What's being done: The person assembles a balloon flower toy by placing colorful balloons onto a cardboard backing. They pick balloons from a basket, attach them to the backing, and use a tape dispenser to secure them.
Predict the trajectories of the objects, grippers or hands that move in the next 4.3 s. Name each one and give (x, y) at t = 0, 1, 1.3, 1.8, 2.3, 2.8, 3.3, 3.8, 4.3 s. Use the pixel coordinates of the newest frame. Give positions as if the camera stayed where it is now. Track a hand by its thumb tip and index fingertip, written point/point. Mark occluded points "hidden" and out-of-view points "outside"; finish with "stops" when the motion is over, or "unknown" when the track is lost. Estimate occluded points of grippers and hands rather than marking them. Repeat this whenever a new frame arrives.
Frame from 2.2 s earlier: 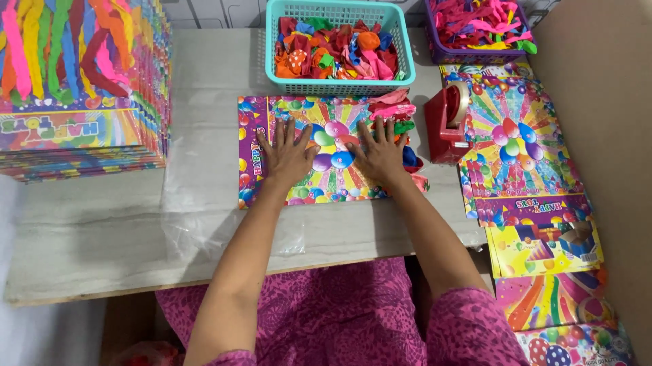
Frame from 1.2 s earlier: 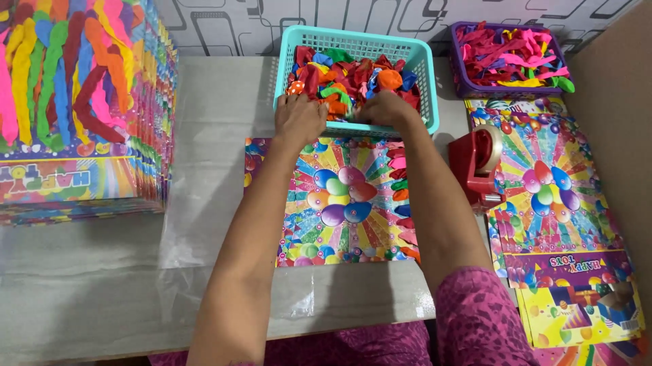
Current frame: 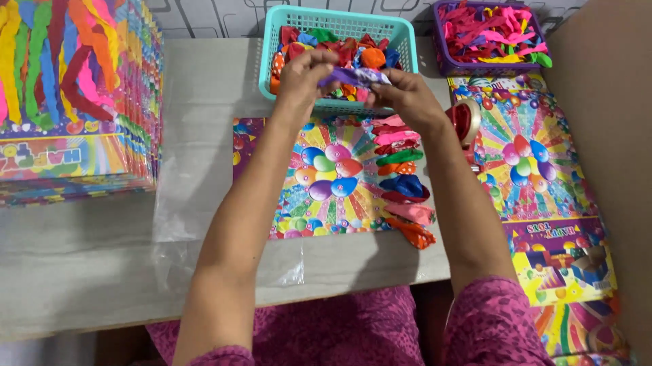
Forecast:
purple printed balloon: (354, 77) (383, 201) (380, 216) (373, 224) (383, 217) (370, 214) (378, 223) (386, 232) (380, 212)
left hand: (332, 66)/(336, 61) (346, 238)/(352, 207) (347, 226)/(351, 218) (337, 224)/(337, 223) (345, 218)/(343, 221) (349, 218)/(347, 219) (353, 219)/(348, 222) (345, 217)/(342, 218) (349, 199)/(347, 202)
right hand: (373, 86)/(370, 90) (377, 198)/(373, 197) (366, 222)/(367, 213) (363, 231)/(362, 216) (365, 220)/(363, 212) (361, 219)/(361, 212) (362, 216)/(360, 213) (356, 221)/(355, 215) (359, 201)/(359, 196)

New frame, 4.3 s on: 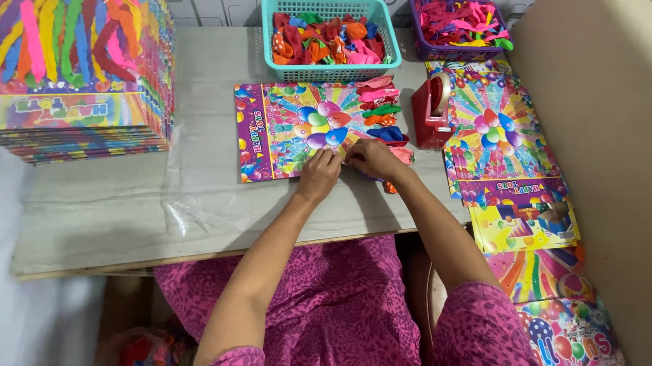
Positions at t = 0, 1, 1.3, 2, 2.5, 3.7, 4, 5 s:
purple printed balloon: (367, 174) (366, 167) (365, 166) (365, 166) (360, 162) (355, 160) stops
left hand: (338, 160)/(336, 162) (338, 155)/(335, 157) (336, 154)/(333, 157) (338, 153)/(333, 156) (332, 156)/(331, 158) (322, 152)/(317, 133) (295, 117)/(301, 110) (306, 30)/(317, 31)
right hand: (348, 163)/(348, 160) (343, 156)/(343, 152) (342, 157)/(339, 154) (342, 156)/(338, 143) (360, 161)/(359, 153) (342, 151)/(345, 132) (368, 117)/(363, 110) (341, 49)/(337, 33)

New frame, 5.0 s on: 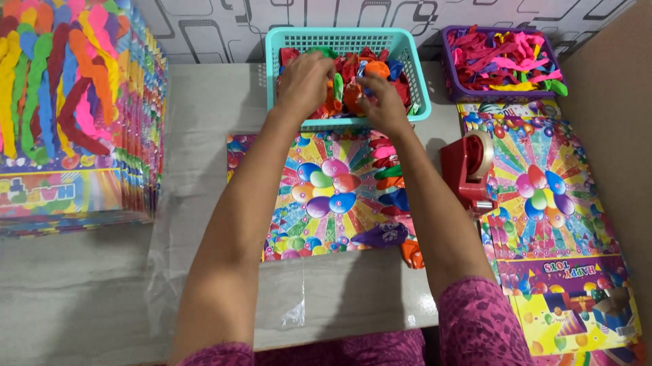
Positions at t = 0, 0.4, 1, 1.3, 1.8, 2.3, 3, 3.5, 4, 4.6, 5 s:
light green balloon: (337, 87) (362, 133) (363, 208) (352, 205) (354, 224) (354, 223) hidden hidden hidden (348, 232) (353, 223)
left hand: (319, 76)/(333, 78) (349, 104)/(358, 114) (348, 216)/(353, 196) (337, 258)/(339, 227) (336, 233)/(338, 228) (342, 229)/(338, 230) stops
right hand: (360, 98)/(356, 77) (363, 122)/(358, 119) (380, 202)/(376, 183) (346, 204)/(347, 197) (347, 218)/(348, 214) (354, 218)/(352, 217) (355, 218)/(354, 215) (358, 217)/(356, 216) (356, 218)/(352, 215) (356, 220)/(351, 219) (349, 207)/(347, 201)

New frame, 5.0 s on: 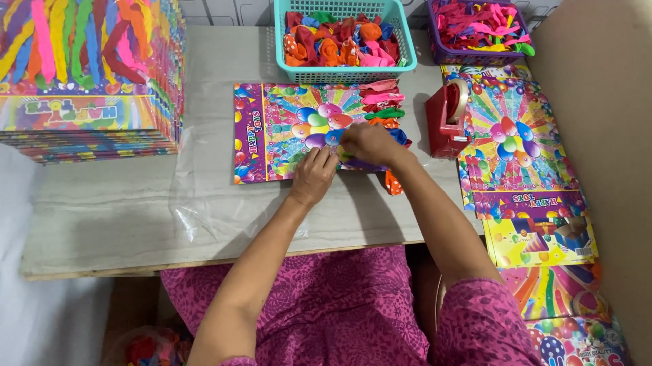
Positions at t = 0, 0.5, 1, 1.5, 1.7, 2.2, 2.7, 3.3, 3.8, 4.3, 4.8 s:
light green balloon: (347, 159) (361, 153) (353, 155) stops
orange balloon: hidden hidden hidden hidden hidden hidden (369, 30) (367, 29) (357, 68) (358, 141) (345, 149)
left hand: (335, 158)/(331, 163) (326, 177)/(327, 160) (335, 152)/(333, 134) (334, 154)/(330, 134) (334, 153)/(325, 132) (317, 147)/(309, 130) (305, 70)/(313, 54) (317, 55)/(321, 37) (342, 73)/(340, 66) (338, 147)/(340, 123) (323, 176)/(327, 166)
right hand: (344, 148)/(343, 145) (372, 145)/(370, 137) (351, 141)/(355, 121) (350, 145)/(355, 125) (350, 144)/(355, 126) (360, 140)/(357, 127) (378, 63)/(370, 55) (351, 41)/(356, 40) (371, 57)/(377, 58) (374, 130)/(377, 117) (343, 144)/(343, 140)

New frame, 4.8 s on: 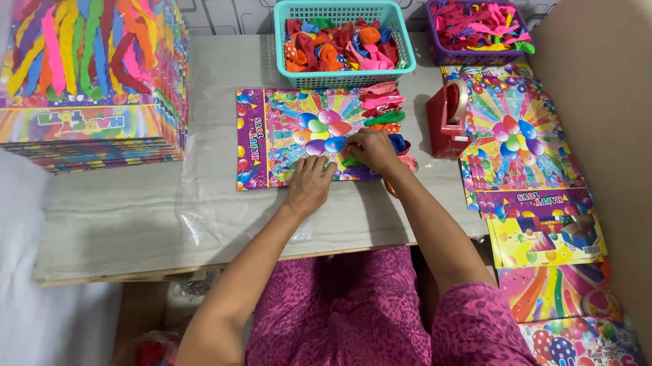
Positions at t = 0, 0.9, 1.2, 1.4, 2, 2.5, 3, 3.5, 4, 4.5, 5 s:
orange balloon: (348, 150) hidden hidden hidden hidden hidden (349, 145) (360, 142) (355, 150) stops
left hand: (327, 178)/(331, 168) (334, 158)/(333, 165) (334, 155)/(333, 162) (334, 155)/(333, 161) (335, 154)/(333, 160) (335, 155)/(333, 162) (332, 158)/(333, 160) (330, 170)/(331, 158) (338, 144)/(335, 125) (338, 147)/(331, 129) (323, 146)/(326, 135)
right hand: (346, 146)/(346, 142) (346, 149)/(346, 148) (344, 148)/(346, 147) (346, 151)/(348, 150) (347, 148)/(344, 138) (348, 146)/(344, 136) (347, 140)/(340, 126) (367, 138)/(371, 132) (351, 134)/(350, 116) (346, 143)/(350, 125) (365, 137)/(360, 133)

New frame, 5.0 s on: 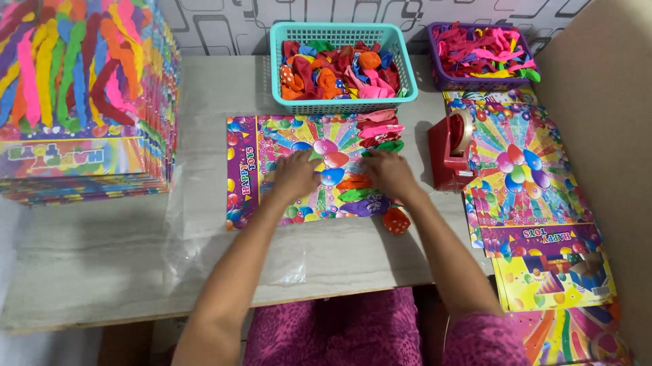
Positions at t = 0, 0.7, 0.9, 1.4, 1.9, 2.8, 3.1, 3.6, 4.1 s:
blue polka-dot balloon: hidden (333, 91) (335, 92) (352, 65) (357, 136) (346, 169) (342, 170) hidden hidden
left hand: (319, 176)/(323, 163) (316, 85)/(306, 89) (315, 85)/(307, 91) (351, 83)/(352, 48) (337, 137)/(338, 130) (326, 209)/(330, 204) (322, 198)/(325, 198) (325, 202)/(327, 194) (327, 203)/(327, 191)
right hand: (364, 167)/(358, 162) (342, 88)/(340, 79) (336, 94)/(334, 83) (362, 55)/(367, 59) (378, 130)/(380, 130) (346, 168)/(344, 166) (338, 171)/(339, 171) (339, 169)/(343, 168) (341, 169)/(341, 167)

